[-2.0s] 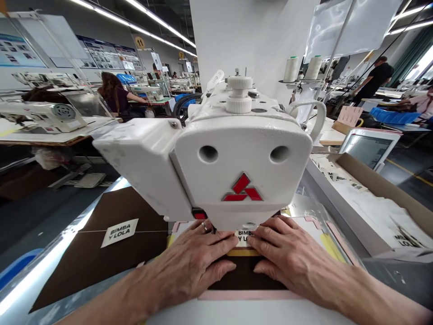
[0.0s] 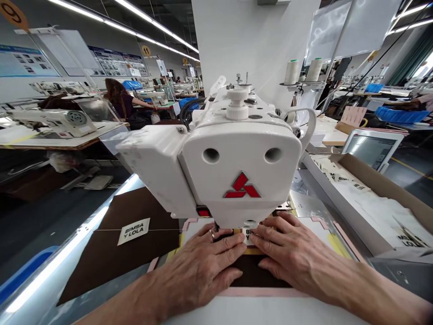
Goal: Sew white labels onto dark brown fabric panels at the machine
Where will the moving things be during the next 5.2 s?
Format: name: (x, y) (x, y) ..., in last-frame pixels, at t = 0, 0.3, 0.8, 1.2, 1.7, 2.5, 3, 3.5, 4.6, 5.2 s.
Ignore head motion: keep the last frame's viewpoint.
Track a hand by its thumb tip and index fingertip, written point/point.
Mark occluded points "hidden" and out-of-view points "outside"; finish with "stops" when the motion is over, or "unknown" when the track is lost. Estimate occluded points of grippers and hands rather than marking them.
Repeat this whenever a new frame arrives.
dark brown fabric panel: (250, 261) (247, 261) (246, 259) (245, 259) (244, 262) (242, 244) (248, 246) (232, 262) (237, 262) (239, 261)
white BIMBA Y LOLA label: (250, 236) (246, 236) (245, 237) (247, 237) (247, 238) (249, 230) (251, 225) (232, 236) stops
left hand: (237, 269)/(248, 246) (235, 267)/(247, 246) (228, 263)/(245, 246) (226, 257)/(240, 245) (227, 258)/(242, 246) (224, 244)/(239, 229) (222, 249)/(237, 233) (188, 264)/(205, 249) (236, 263)/(244, 238) (233, 261)/(244, 240)
right hand: (260, 260)/(250, 245) (258, 263)/(246, 245) (258, 264)/(245, 244) (257, 261)/(243, 240) (258, 263)/(247, 247) (257, 243)/(248, 236) (308, 259)/(288, 245) (296, 287)/(277, 275) (245, 277)/(238, 254) (249, 280)/(241, 257)

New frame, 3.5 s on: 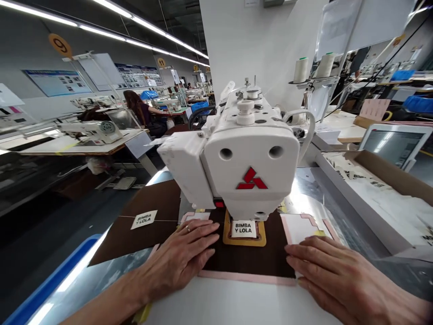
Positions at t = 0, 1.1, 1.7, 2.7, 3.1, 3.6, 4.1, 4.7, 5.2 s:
dark brown fabric panel: (244, 249) (248, 250) (250, 249) (254, 249) (255, 249) (254, 244) (254, 234) (254, 235) (263, 245)
white BIMBA Y LOLA label: (244, 228) (242, 226) (242, 227) (243, 230) (243, 229) (243, 225) (244, 220) (247, 220) (261, 225)
left hand: (205, 250)/(220, 238) (247, 251)/(254, 230) (245, 249)/(254, 232) (241, 249)/(252, 235) (241, 247)/(253, 234) (240, 240)/(254, 228) (240, 232)/(247, 223) (239, 233)/(250, 222) (218, 261)/(231, 242)
right hand: (303, 272)/(285, 262) (255, 263)/(249, 243) (259, 265)/(251, 246) (305, 272)/(293, 256) (306, 273)/(293, 256) (305, 275)/(293, 254) (305, 269)/(291, 246) (308, 271)/(294, 250) (325, 272)/(307, 259)

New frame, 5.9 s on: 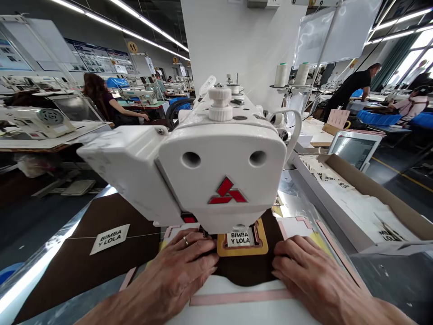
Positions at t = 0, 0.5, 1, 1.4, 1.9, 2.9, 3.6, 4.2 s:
dark brown fabric panel: (244, 259) (242, 276) outside outside outside outside outside outside
white BIMBA Y LOLA label: (240, 237) (241, 265) outside (214, 315) (188, 321) outside outside outside
left hand: (202, 264)/(219, 264) (192, 295)/(208, 297) outside (213, 310)/(207, 322) (201, 314)/(199, 306) (213, 311)/(206, 322) (215, 313)/(207, 324) (217, 311)/(212, 313)
right hand: (284, 270)/(278, 275) (289, 303)/outside outside (261, 298)/(266, 320) (237, 308)/(227, 290) (220, 300)/(225, 316) (222, 303)/(223, 320) (229, 307)/outside

